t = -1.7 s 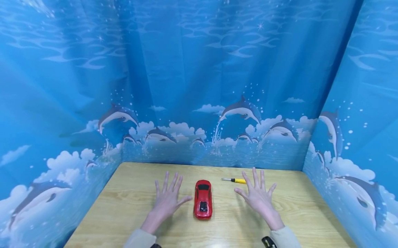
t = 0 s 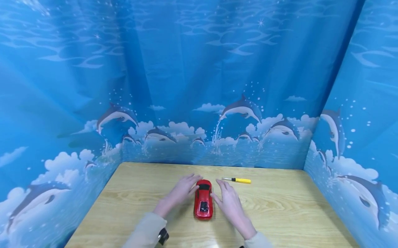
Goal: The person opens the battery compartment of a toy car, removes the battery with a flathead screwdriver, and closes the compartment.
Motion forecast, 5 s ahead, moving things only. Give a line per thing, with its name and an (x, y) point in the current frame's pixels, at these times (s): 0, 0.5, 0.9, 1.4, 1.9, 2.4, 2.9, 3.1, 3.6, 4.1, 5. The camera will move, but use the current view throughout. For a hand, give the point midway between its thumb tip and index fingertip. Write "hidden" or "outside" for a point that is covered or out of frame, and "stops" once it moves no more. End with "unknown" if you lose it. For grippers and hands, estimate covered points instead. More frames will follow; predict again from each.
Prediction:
left hand: (200, 183) (202, 191) (202, 191) (200, 193) (200, 195) (201, 195) (200, 197) (199, 200) (199, 205) stops
right hand: (214, 187) (200, 200) (200, 202) (205, 203) (209, 206) (212, 207) (217, 208) stops

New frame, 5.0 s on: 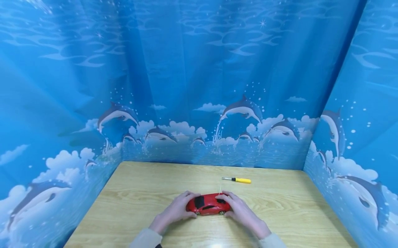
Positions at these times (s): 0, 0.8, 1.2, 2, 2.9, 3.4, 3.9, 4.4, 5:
red toy car: (208, 205) (209, 202) (210, 190) (212, 180) (212, 186) (211, 196) (211, 202) stops
black battery cover: hidden hidden hidden (212, 181) (212, 185) (211, 195) (211, 200) stops
left hand: (199, 206) (199, 200) (199, 189) (197, 181) (195, 183) (192, 193) (192, 198) (193, 196) (203, 199)
right hand: (219, 206) (222, 202) (224, 190) (228, 175) (229, 181) (228, 193) (228, 199) (228, 199) (228, 196)

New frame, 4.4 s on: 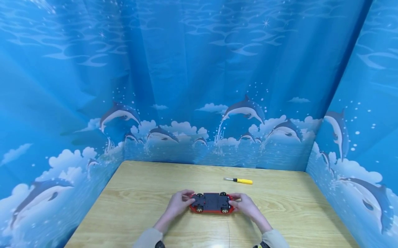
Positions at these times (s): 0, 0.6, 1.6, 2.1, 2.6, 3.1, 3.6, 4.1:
left hand: (194, 196) (205, 199) (207, 202) (207, 202) (204, 202) (201, 201) (199, 204) (199, 204)
right hand: (229, 200) (230, 197) (209, 196) (206, 198) stops

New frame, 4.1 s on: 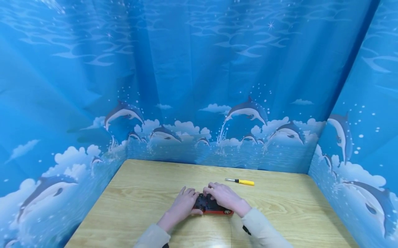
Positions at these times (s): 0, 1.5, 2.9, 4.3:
black battery cover: (213, 203) (228, 185) (255, 203) hidden
right hand: (207, 198) (228, 178) (258, 198) (229, 193)

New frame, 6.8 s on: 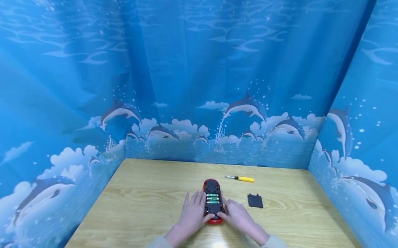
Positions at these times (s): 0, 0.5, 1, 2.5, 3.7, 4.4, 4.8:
yellow-handled screwdriver: (239, 178) (239, 178) (239, 178) (238, 179) (227, 178) (225, 188) (227, 189)
right hand: (218, 206) (219, 205) (221, 195) (240, 179) (233, 179) (224, 189) (228, 189)

